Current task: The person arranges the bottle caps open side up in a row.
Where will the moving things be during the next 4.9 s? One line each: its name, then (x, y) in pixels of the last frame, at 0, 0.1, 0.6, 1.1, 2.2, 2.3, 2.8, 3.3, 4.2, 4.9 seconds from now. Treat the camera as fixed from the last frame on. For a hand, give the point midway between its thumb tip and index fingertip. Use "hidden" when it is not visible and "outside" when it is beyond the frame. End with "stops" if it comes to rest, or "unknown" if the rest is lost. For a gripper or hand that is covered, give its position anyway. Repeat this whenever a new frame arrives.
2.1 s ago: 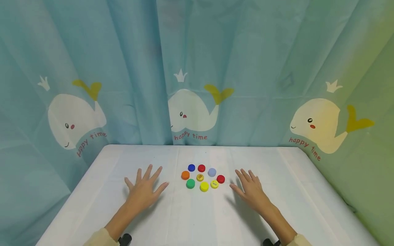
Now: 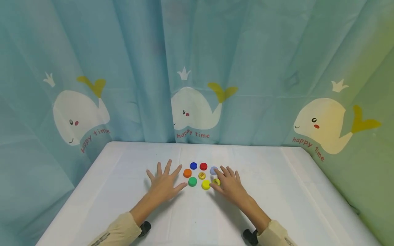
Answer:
left hand: (183, 176) (184, 176) (186, 180) (185, 179) (188, 182) (188, 182) (188, 185) (188, 185) (191, 186) (192, 183)
right hand: (213, 178) (212, 178) (202, 182) (201, 180) (194, 181) (194, 182) (193, 184) stops

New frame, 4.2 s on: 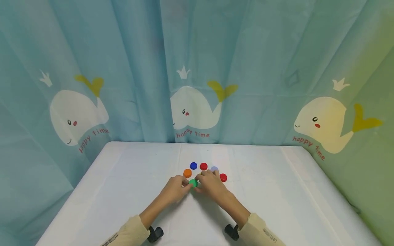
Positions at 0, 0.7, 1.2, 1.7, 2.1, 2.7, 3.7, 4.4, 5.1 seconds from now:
green bottle cap: (193, 183) (194, 182) (193, 184) (195, 187) (195, 190) (188, 196) (181, 200) stops
left hand: (191, 187) (192, 183) (193, 187) (193, 189) (193, 193) (185, 200) (178, 205) (180, 202) (177, 184)
right hand: (195, 186) (194, 186) (193, 187) (195, 191) (196, 194) (192, 200) (192, 201) (193, 199) (196, 185)

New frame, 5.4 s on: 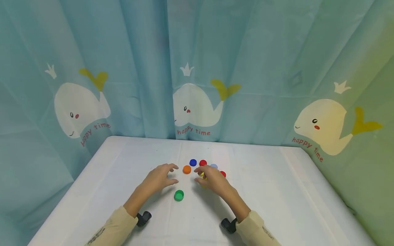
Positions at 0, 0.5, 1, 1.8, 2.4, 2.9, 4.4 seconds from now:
left hand: (178, 176) (179, 172) (181, 170) (185, 171) (185, 172) (185, 172) (188, 170)
right hand: (194, 178) (193, 171) (191, 170) stops

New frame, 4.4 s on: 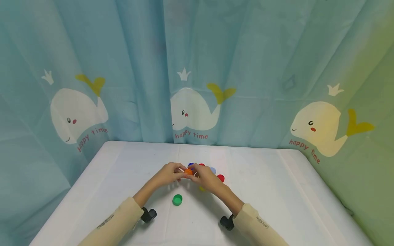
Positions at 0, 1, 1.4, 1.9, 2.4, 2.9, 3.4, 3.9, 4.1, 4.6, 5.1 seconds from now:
orange bottle cap: (189, 172) (193, 176) (193, 180) (194, 188) (192, 196) (190, 200) stops
left hand: (186, 173) (191, 177) (192, 182) (191, 191) (191, 198) (189, 204) (188, 203) (189, 188) (187, 182) (183, 171) (185, 169)
right hand: (187, 175) (192, 179) (195, 185) (196, 193) (193, 201) (192, 204) (191, 205) (199, 192) (201, 185) (200, 169) (197, 166)

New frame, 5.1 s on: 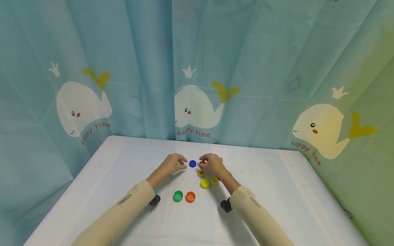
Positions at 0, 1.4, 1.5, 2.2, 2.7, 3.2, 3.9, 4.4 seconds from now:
dark blue bottle cap: (193, 163) (192, 163) (193, 162) (196, 161) (201, 165) (202, 166) (205, 169) (206, 185)
left hand: (187, 166) (189, 166) (189, 166) (191, 164) (198, 165) (200, 169) (201, 170) (203, 189)
right hand: (198, 163) (192, 166) (192, 165) (196, 164) (199, 167) (201, 169) (203, 173) (205, 189)

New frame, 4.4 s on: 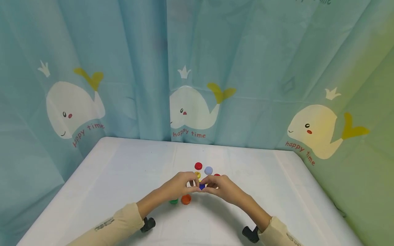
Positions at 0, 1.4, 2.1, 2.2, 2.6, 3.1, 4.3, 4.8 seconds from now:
dark blue bottle cap: (202, 187) (199, 201) stops
plain yellow bottle cap: (201, 185) (201, 185) (201, 185) (201, 185) (201, 185) (201, 184) (205, 174) (207, 174)
left hand: (199, 191) (197, 205) (198, 185) (198, 184) (198, 187) (199, 186) (203, 175) (204, 175)
right hand: (201, 191) (201, 206) (205, 186) (205, 185) (203, 187) (202, 187) (205, 175) (207, 176)

